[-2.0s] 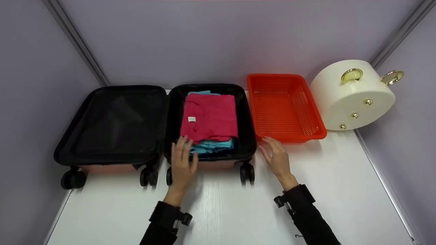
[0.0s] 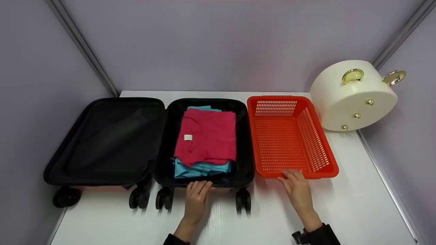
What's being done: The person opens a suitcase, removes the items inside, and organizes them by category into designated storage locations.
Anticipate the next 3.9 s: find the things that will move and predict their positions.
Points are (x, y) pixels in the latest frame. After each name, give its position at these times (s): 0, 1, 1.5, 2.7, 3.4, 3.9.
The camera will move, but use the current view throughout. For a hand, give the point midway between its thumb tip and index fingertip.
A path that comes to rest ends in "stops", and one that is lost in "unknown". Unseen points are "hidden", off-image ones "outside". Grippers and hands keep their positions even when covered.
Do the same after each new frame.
folded magenta shirt: (206, 137) (206, 137) (206, 137) (207, 137) (209, 135) (219, 121)
left hand: (213, 185) (213, 186) (194, 157) (183, 140) (183, 128) (195, 112)
right hand: (278, 176) (279, 181) (257, 152) (231, 136) (233, 133) (243, 114)

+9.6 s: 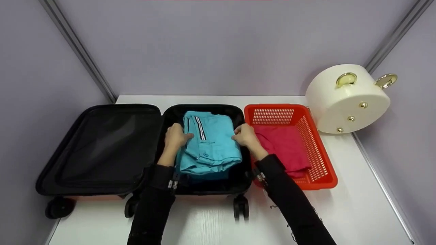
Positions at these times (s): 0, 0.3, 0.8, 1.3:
light blue shorts with striped trim: (210, 142) (223, 132) (258, 127) (280, 139)
left hand: (186, 134) (201, 127) (236, 125) (259, 136)
right hand: (233, 136) (247, 126) (282, 123) (305, 133)

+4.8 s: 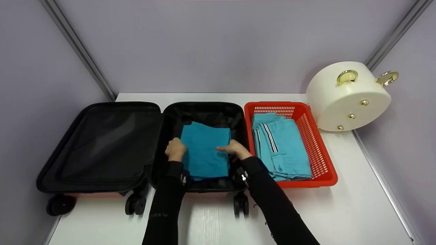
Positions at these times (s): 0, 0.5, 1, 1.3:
folded teal cloth: (205, 150) (205, 150) (206, 143) (213, 131)
left hand: (181, 148) (182, 144) (183, 132) (193, 121)
right hand: (222, 147) (224, 148) (227, 139) (232, 128)

